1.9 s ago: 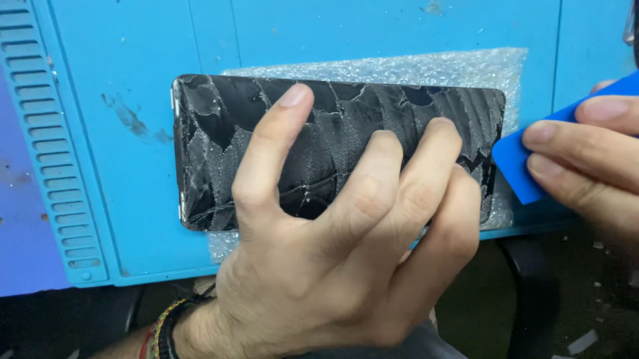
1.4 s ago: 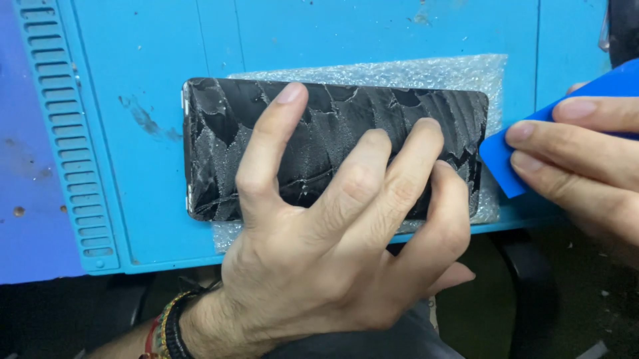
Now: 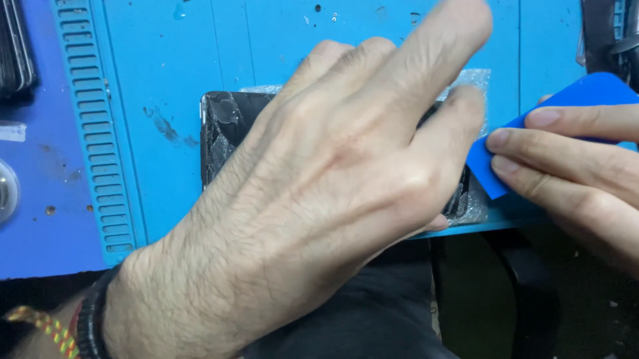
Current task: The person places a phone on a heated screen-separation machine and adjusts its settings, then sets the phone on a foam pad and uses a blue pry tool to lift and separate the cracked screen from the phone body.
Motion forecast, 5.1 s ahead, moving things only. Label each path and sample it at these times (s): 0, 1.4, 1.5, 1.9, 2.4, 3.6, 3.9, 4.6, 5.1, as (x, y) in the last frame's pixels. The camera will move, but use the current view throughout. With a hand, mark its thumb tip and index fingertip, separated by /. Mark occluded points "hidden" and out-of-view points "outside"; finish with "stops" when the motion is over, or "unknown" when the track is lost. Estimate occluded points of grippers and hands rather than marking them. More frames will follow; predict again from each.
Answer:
blue plastic pry card: (552, 122) (550, 124) (558, 126) (556, 123) (551, 131) (546, 133) (547, 150) (548, 141) (545, 134)
left hand: (432, 167)/(444, 112) (431, 223)/(437, 94) (432, 222)/(436, 91) (433, 218)/(435, 92) (436, 225)/(435, 94) stops
right hand: (536, 193)/(492, 166) (529, 192)/(490, 169) (528, 188)/(493, 168) (524, 188)/(493, 169) (532, 192)/(490, 165) (532, 210)/(487, 167) (538, 205)/(491, 160) (534, 207)/(487, 162) (531, 208)/(482, 165)

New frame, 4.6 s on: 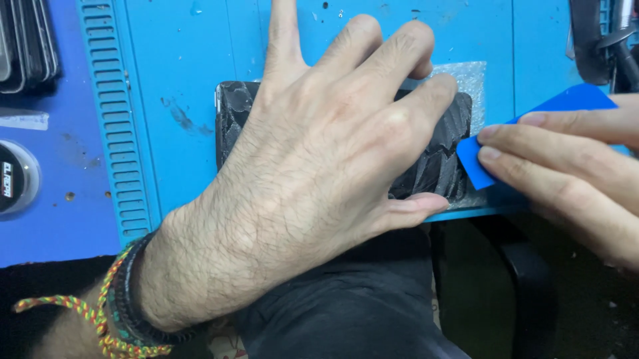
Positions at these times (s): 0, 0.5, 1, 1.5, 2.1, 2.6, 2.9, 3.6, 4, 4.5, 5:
right hand: (527, 191)/(482, 148) (524, 192)/(477, 151) (530, 188)/(482, 147) (527, 184)/(484, 145) (530, 182)/(481, 147) (533, 187)/(481, 142) (531, 186)/(485, 142) (523, 192)/(482, 144) (525, 188)/(481, 142) (522, 177)/(478, 139) (531, 177)/(487, 134)

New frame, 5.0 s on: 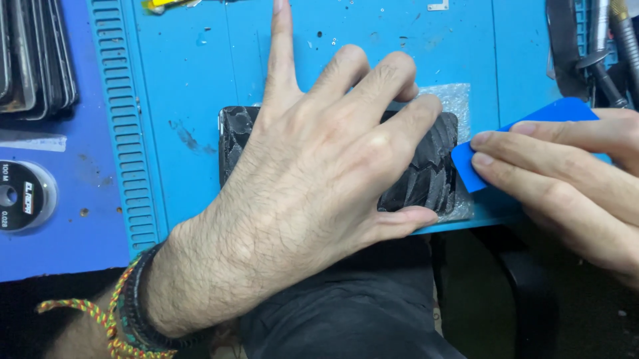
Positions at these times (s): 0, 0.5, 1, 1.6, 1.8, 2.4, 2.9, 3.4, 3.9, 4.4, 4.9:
blue plastic pry card: (526, 138) (531, 140) (563, 129) (542, 137) (527, 149) (537, 157) (525, 155) (529, 154) (524, 151) stops
left hand: (424, 224)/(418, 105) (428, 226)/(422, 105) (430, 224)/(425, 100) (425, 216)/(430, 90) (428, 214)/(429, 89) (430, 215)/(422, 93) stops
right hand: (516, 188)/(471, 148) (518, 180)/(475, 150) (537, 170)/(509, 147) (533, 136)/(535, 118) (528, 144)/(513, 111) (518, 196)/(475, 162) (524, 181)/(476, 146) (519, 189)/(474, 150) (522, 183)/(477, 145) stops

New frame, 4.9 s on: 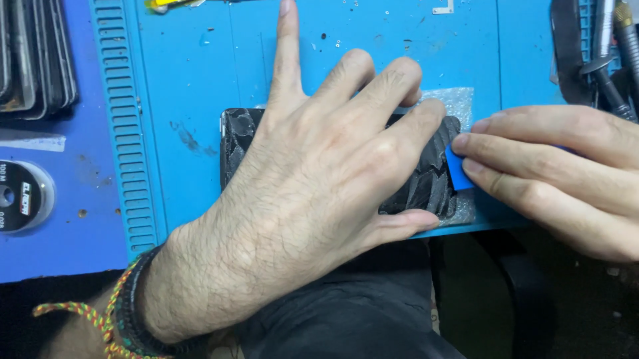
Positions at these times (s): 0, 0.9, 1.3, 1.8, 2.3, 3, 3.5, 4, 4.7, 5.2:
blue plastic pry card: (520, 161) (523, 161) (525, 160) (529, 162) (549, 165) (523, 160) (526, 158) (519, 160) (523, 158) (518, 158)
right hand: (519, 192)/(475, 155) (518, 194)/(478, 159) (520, 193)/(476, 155) (514, 196)/(475, 157) (538, 178)/(529, 153) (517, 194)/(475, 179) (527, 199)/(475, 174) (512, 199)/(468, 176) (513, 197)/(475, 174) (515, 199)/(474, 175)

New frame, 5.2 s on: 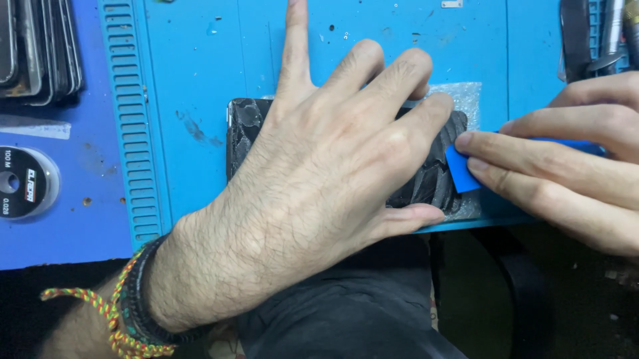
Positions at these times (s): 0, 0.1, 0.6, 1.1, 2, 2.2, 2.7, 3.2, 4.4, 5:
blue plastic pry card: (525, 156) (537, 160) (547, 165) (551, 165) (536, 168) (533, 165) (532, 164) (533, 171) (520, 163) (532, 166)
right hand: (521, 197)/(480, 172) (522, 195)/(478, 170) (537, 200)/(477, 171) (533, 206)/(484, 177) (533, 219)/(473, 176) (529, 215)/(468, 174) (526, 213)/(464, 173) (528, 217)/(467, 176) (522, 207)/(461, 167) (527, 205)/(465, 172)

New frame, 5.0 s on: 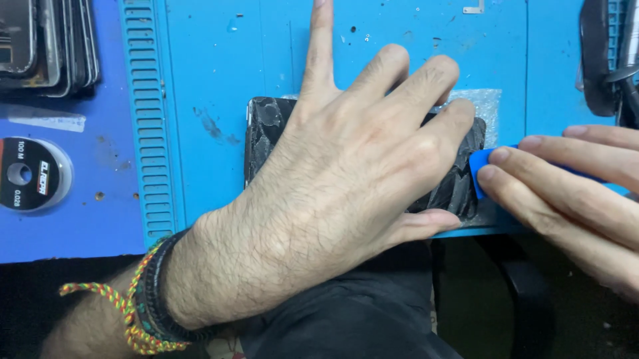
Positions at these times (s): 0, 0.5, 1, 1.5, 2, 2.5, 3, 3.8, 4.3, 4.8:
blue plastic pry card: (543, 169) (543, 165) (544, 164) (538, 162) (539, 157) (536, 156) (534, 153) (529, 153) (530, 152) (527, 148)
right hand: (536, 207)/(475, 173) (534, 206)/(471, 175) (535, 209)/(474, 175) (538, 212)/(477, 170) (536, 206)/(476, 169) (534, 204)/(478, 167) (536, 207)/(473, 164) (533, 202)/(474, 162) (537, 205)/(477, 160) (536, 200)/(475, 156)

